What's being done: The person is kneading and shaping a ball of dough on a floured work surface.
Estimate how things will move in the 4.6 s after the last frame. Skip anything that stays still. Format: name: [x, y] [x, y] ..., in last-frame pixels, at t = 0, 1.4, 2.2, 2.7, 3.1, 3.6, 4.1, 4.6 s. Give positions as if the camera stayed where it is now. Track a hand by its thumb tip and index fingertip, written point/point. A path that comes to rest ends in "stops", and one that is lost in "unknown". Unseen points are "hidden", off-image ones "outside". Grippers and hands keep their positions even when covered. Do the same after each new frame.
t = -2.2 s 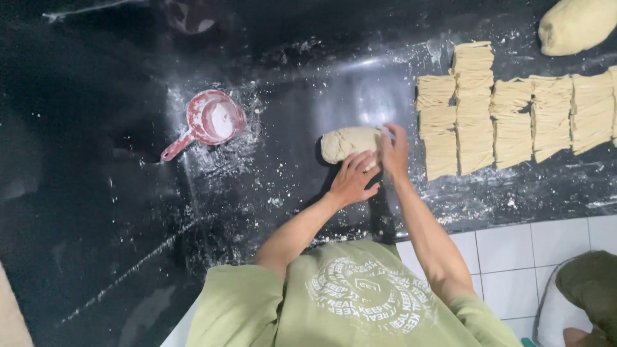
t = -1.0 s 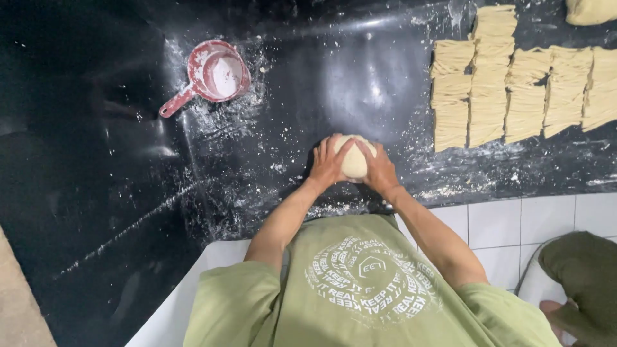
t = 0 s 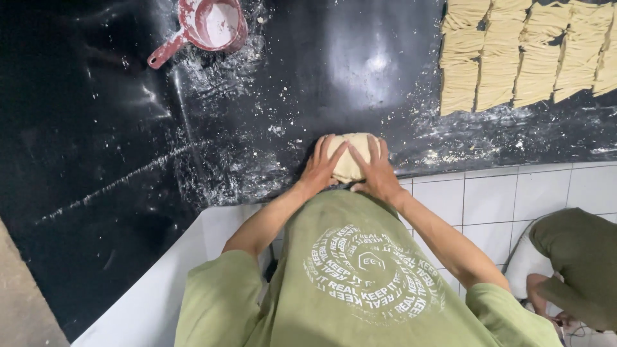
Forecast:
ball of pale dough: [351, 157] [306, 130] [291, 95] [332, 122] [346, 111] [341, 90] [340, 94] [345, 115]
left hand: [334, 183]/[347, 142] [302, 154]/[289, 114] [293, 116]/[265, 70] [333, 157]/[323, 114] [359, 127]/[358, 101] [347, 79]/[346, 59] [340, 127]/[334, 71] [341, 146]/[343, 94]
right hand: [352, 190]/[347, 146] [308, 162]/[306, 113] [292, 110]/[292, 67] [358, 137]/[351, 110] [361, 100]/[365, 86] [347, 56]/[353, 59] [333, 92]/[346, 71] [335, 149]/[358, 90]

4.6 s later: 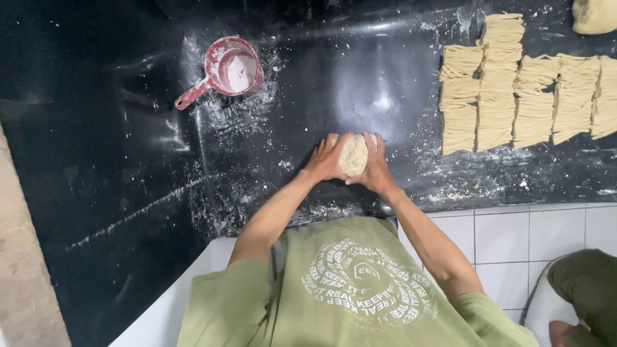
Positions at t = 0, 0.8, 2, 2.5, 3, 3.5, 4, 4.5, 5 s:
ball of pale dough: [354, 155] [347, 127] [332, 118] [329, 163] [325, 148] [337, 133] [344, 136] [342, 126] [351, 150]
left hand: [350, 184]/[351, 135] [357, 147]/[338, 105] [325, 132]/[326, 96] [318, 189]/[318, 143] [322, 165]/[316, 126] [345, 160]/[332, 102] [347, 160]/[346, 117] [337, 142]/[339, 104] [345, 170]/[347, 129]
right hand: [344, 187]/[366, 132] [351, 149]/[349, 102] [340, 133]/[337, 97] [334, 189]/[338, 150] [332, 171]/[328, 122] [341, 155]/[322, 122] [336, 165]/[347, 111] [346, 142]/[348, 104] [346, 170]/[369, 133]

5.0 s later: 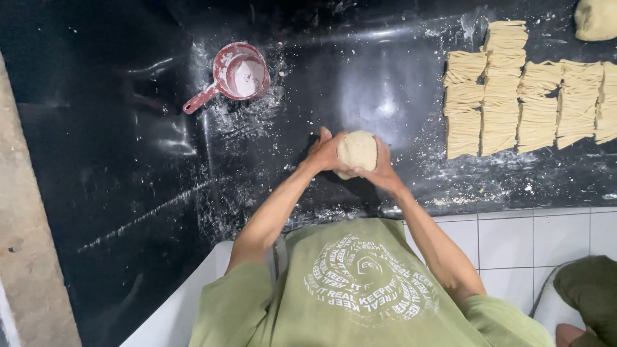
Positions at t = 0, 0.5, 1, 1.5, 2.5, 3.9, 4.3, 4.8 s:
ball of pale dough: [357, 153] [358, 143] [365, 117] [359, 137] [368, 140] [356, 166] [352, 153] [353, 138]
left hand: [351, 173]/[352, 132] [356, 154]/[346, 126] [365, 140]/[352, 99] [353, 163]/[350, 120] [376, 136]/[365, 118] [347, 142]/[346, 138] [339, 132]/[344, 128] [344, 94]/[339, 105]
right hand: [351, 173]/[375, 137] [351, 155]/[370, 121] [358, 139]/[376, 99] [349, 157]/[369, 110] [381, 120]/[380, 115] [365, 145]/[367, 139] [360, 135]/[362, 135] [360, 104]/[366, 110]

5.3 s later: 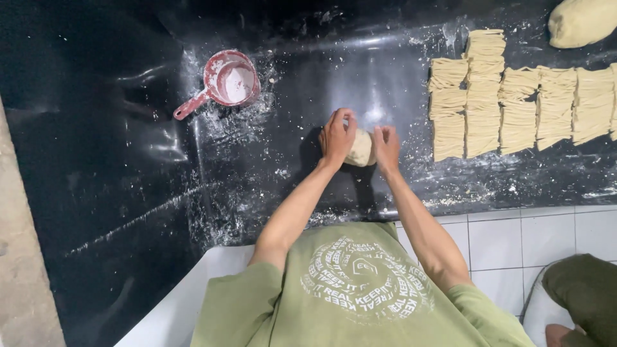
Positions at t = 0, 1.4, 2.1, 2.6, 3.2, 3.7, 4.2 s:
ball of pale dough: [360, 148] [349, 154] [337, 141] [345, 137] [346, 130] [344, 126] [342, 43]
left hand: [352, 118]/[352, 116] [344, 164]/[336, 129] [340, 171]/[325, 119] [352, 156]/[336, 111] [355, 139]/[327, 103] [338, 156]/[329, 124] [341, 80]/[328, 31]
right hand: [374, 128]/[378, 130] [358, 140]/[377, 126] [326, 135]/[352, 122] [338, 134]/[356, 113] [342, 119]/[362, 111] [341, 157]/[364, 129] [338, 67]/[357, 24]

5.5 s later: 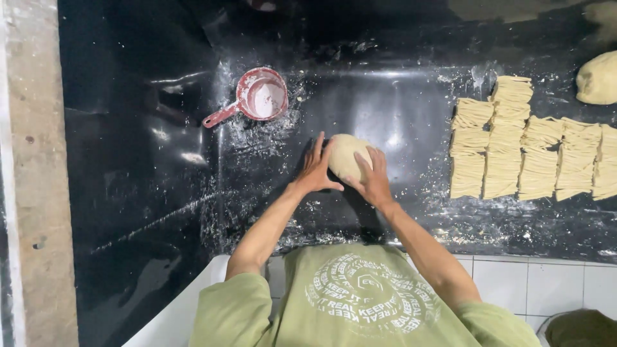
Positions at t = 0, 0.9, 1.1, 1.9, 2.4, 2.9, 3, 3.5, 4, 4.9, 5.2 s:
ball of pale dough: [350, 159] [356, 150] [360, 158] [376, 170] [372, 165] [369, 158] [370, 160] [361, 148] [356, 157] [348, 183] [349, 175]
left hand: [341, 192]/[334, 140] [355, 164]/[350, 128] [355, 183]/[354, 143] [377, 191]/[375, 154] [371, 171]/[368, 140] [368, 187]/[359, 136] [372, 188]/[359, 141] [362, 159]/[355, 128] [359, 177]/[349, 138] [340, 168]/[344, 158] [342, 160]/[345, 151]
right hand: [345, 177]/[354, 153] [352, 169]/[364, 127] [349, 186]/[368, 145] [366, 166]/[386, 149] [364, 149]/[382, 138] [368, 148]/[386, 138] [363, 149]/[383, 138] [358, 126]/[375, 120] [359, 147]/[366, 134] [356, 168]/[354, 165] [361, 161]/[359, 158]

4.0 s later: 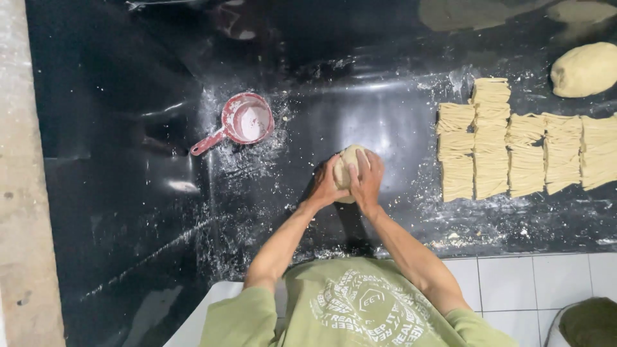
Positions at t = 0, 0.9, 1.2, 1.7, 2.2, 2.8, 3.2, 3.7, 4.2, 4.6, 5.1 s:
ball of pale dough: [349, 173] [344, 199] [345, 191] [344, 182] [360, 192] [366, 185] [362, 180] [358, 180] [360, 188] [360, 182] [362, 170]
left hand: [354, 192]/[340, 155] [334, 185]/[337, 174] [336, 177]/[338, 167] [332, 153]/[331, 156] [343, 169]/[341, 168] [354, 169]/[356, 162] [354, 152]/[351, 152] [357, 172]/[350, 159] [348, 176]/[351, 170] [347, 172]/[350, 164] [363, 142]/[356, 140]
right hand: [351, 164]/[356, 150] [350, 183]/[349, 180] [355, 176]/[352, 172] [350, 155]/[349, 156] [371, 175]/[373, 169] [374, 166]/[372, 165] [369, 153]/[370, 158] [372, 170]/[375, 166] [365, 176]/[371, 168] [367, 168]/[373, 161] [375, 147]/[369, 155]

